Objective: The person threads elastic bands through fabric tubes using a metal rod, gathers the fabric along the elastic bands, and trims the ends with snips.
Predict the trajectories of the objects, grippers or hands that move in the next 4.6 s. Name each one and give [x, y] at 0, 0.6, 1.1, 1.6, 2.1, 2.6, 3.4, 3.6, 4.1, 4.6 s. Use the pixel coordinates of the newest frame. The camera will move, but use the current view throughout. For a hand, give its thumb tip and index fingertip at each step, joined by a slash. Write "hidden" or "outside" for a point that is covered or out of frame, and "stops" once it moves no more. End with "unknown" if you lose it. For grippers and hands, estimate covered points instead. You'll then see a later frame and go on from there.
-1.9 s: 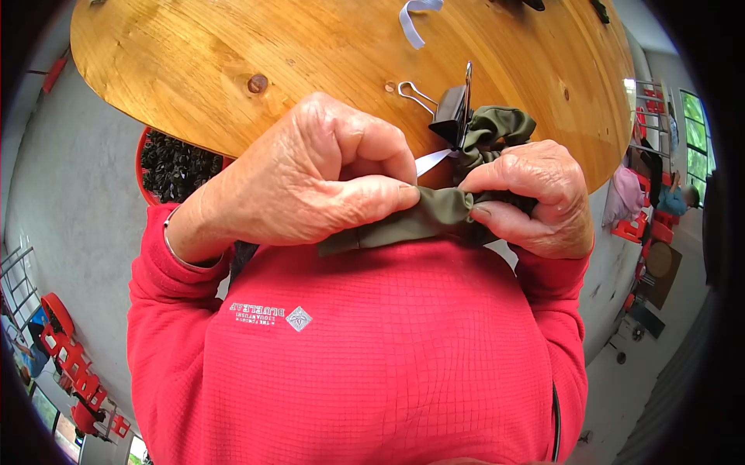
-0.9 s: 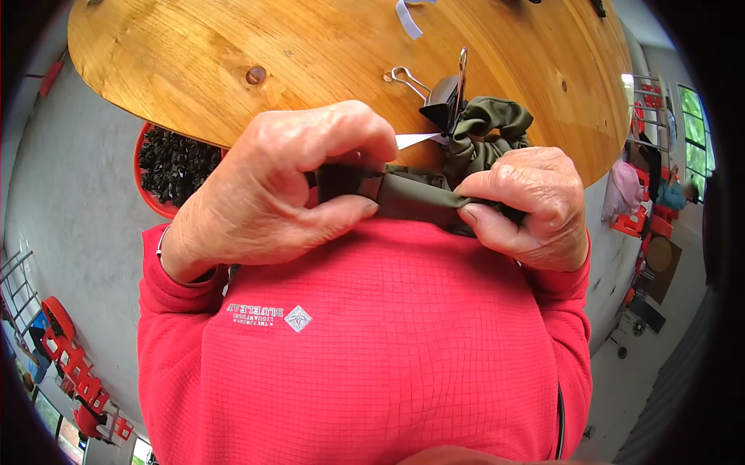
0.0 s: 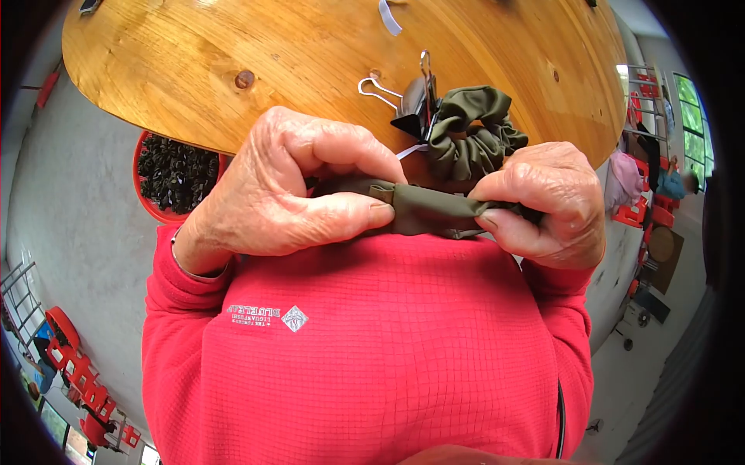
olive green fabric tube: [436, 209] [432, 214] [409, 202] [437, 200] [442, 202] [436, 221] [412, 198] [404, 199] [380, 197] [382, 195]
pale lavender elastic band: [410, 151] [401, 151] [407, 149] [414, 147] [407, 151] [401, 155] [365, 151] [365, 151] [364, 152] [373, 147]
left hand: [373, 217]/[387, 192] [387, 221]/[394, 189] [349, 224]/[383, 167] [393, 194]/[404, 178] [405, 184]/[408, 179] [399, 240]/[412, 211] [335, 191]/[344, 173] [354, 182]/[366, 167] [325, 202]/[340, 172] [346, 196]/[356, 172]
right hand: [488, 214]/[482, 199] [464, 220]/[467, 211] [453, 207]/[453, 196] [475, 203]/[475, 192] [478, 197]/[477, 187] [465, 236]/[465, 223] [486, 216]/[491, 199] [446, 204]/[436, 162] [422, 188]/[399, 171] [421, 194]/[394, 170]

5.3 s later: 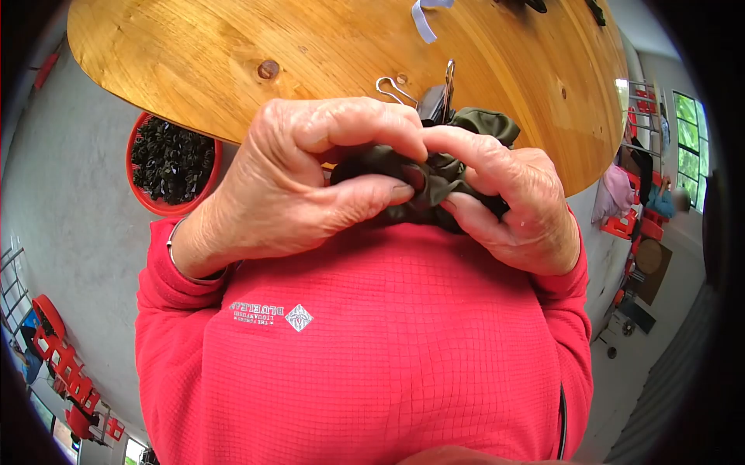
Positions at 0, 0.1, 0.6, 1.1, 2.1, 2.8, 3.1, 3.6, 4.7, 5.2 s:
olive green fabric tube: [428, 186] [424, 185] [405, 186] [400, 186] [402, 192] [402, 207] [396, 213] [393, 208] [393, 188] [401, 187]
pale lavender elastic band: [389, 146] [386, 145] [371, 139] [366, 127] [377, 140] [390, 157] [390, 161] [392, 153] [355, 135] [366, 121]
left hand: [395, 197]/[412, 155] [397, 197]/[413, 156] [370, 195]/[390, 115] [347, 182]/[357, 168] [346, 171]/[365, 150] [357, 180]/[365, 190] [354, 184]/[359, 192] [360, 179]/[372, 181] [349, 180]/[360, 175] [352, 142]/[355, 147]
right hand: [453, 199]/[430, 151] [449, 195]/[419, 142] [442, 197]/[424, 168] [441, 193]/[422, 167] [445, 199]/[431, 173] [443, 214]/[432, 192] [433, 216]/[399, 176] [431, 211]/[410, 187] [425, 197]/[402, 164] [422, 185]/[417, 144]

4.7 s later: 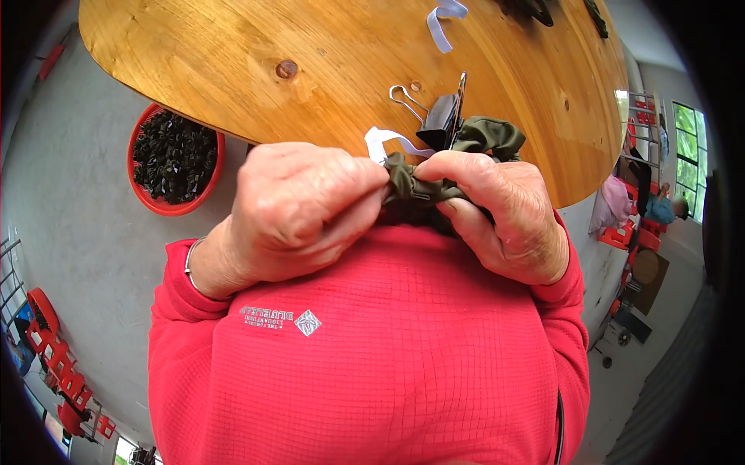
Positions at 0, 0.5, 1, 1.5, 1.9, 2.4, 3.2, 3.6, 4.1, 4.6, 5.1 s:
olive green fabric tube: [417, 192] [427, 191] [486, 255] [517, 302] [526, 229] [547, 162] [549, 145] [611, 195] [570, 164] [574, 164] [597, 147]
pale lavender elastic band: [382, 138] [397, 125] hidden hidden hidden [406, 28] hidden hidden hidden outside outside
thin metal rod: hidden hidden hidden [499, 93] outside hidden hidden hidden hidden hidden hidden
left hand: [373, 182]/[388, 177] [384, 145]/[384, 150] [454, 160]/[451, 162] outside unknown
right hand: [443, 202]/[427, 169] [444, 190]/[446, 150] [514, 211]/[476, 180] [564, 275]/[519, 273] [575, 246]/[507, 204] [541, 264]/[507, 186] [554, 210]/[520, 205] [666, 147]/[641, 111] [574, 202]/[548, 166] [572, 195]/[551, 126] [588, 151]/[577, 134]

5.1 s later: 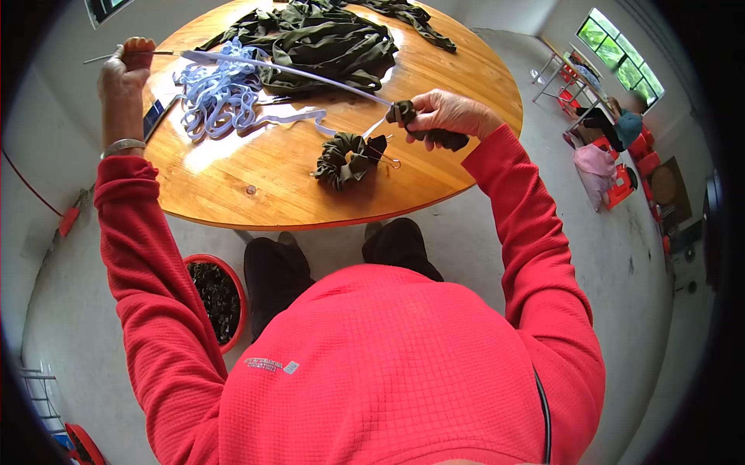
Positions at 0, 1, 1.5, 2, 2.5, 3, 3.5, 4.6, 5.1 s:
olive green fabric tube: [413, 119] [450, 114] [439, 127] [378, 169] [384, 192] [391, 192] [406, 186] [397, 211] [427, 197]
pale lavender elastic band: [303, 74] [372, 58] [360, 94] [339, 148] [389, 150] [364, 162] [352, 154] [373, 178] [375, 166]
thin metal rod: [137, 53] [227, 9] [211, 68] [269, 133] [274, 129] stops
left hand: [119, 48]/[128, 42] outside [201, 57]/[214, 56] [281, 107]/[277, 114] [368, 171]/[367, 169] [341, 161]/[338, 158] [311, 150]/[309, 150] [360, 176]/[359, 175] [340, 165]/[340, 163]
right hand: [407, 125]/[401, 125] [445, 111]/[445, 113] [441, 129]/[436, 124] [386, 167]/[384, 161] [396, 177]/[389, 175] [405, 169]/[390, 164] [416, 164]/[402, 158] [405, 182]/[398, 179] [429, 170]/[421, 167]

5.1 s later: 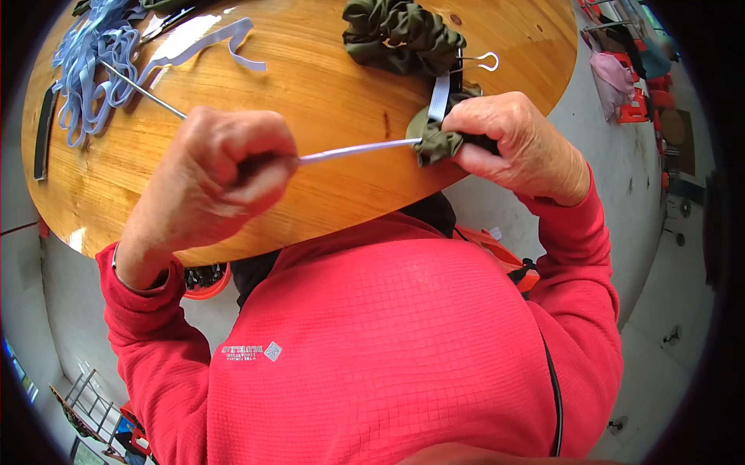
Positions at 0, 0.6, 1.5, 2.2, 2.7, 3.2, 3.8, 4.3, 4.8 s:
olive green fabric tube: [438, 139] [445, 128] [515, 62] stops
pale lavender elastic band: [355, 150] [360, 138] [331, 120] [338, 42] [387, 10] outside [379, 4] [387, 16] outside
thin metal rod: [157, 100] [157, 100] [157, 100] outside outside outside outside outside hidden
left hand: [278, 163]/[278, 167] [302, 160]/[295, 168] [409, 200]/[443, 178] [359, 157]/[352, 152] outside unknown
right hand: [463, 144]/[448, 138] [466, 112]/[448, 107] [207, 109]/[215, 98] outside outside outside outside outside outside

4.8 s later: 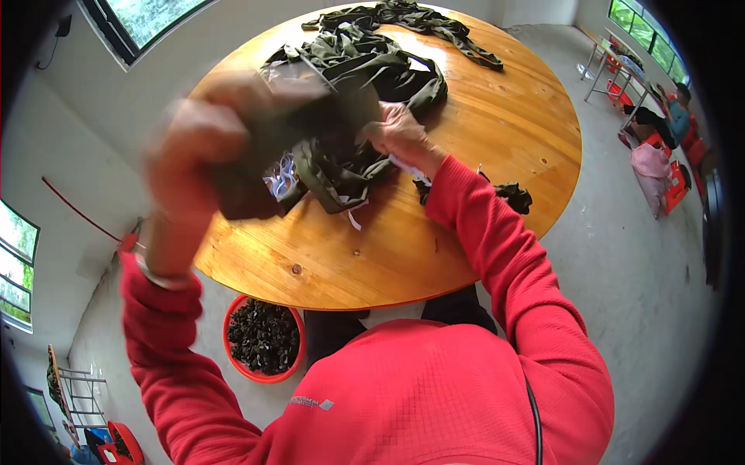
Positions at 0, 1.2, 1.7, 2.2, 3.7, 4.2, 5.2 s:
pale lavender elastic band: [410, 170] [428, 174] [427, 178] [431, 175] [435, 167] [452, 197] [389, 247]
thin metal rod: [326, 81] [353, 117] [417, 159] hidden hidden [298, 216] [321, 222]
long olive green fabric tube loop: [274, 145] [383, 197] [389, 222] [402, 265] [325, 251] [312, 248] [322, 240]
left hand: [244, 135]/[268, 127] [224, 49]/[208, 43] [351, 171]/[351, 169] [285, 211]/[284, 194] [219, 250]/[229, 240] [220, 230]/[230, 220] [372, 334]/[374, 311]
right hand: [359, 130]/[348, 123] [383, 145]/[381, 146] [386, 137]/[385, 139] [396, 124]/[392, 128] [406, 107]/[400, 104] [332, 246]/[336, 241] [339, 242]/[350, 241]

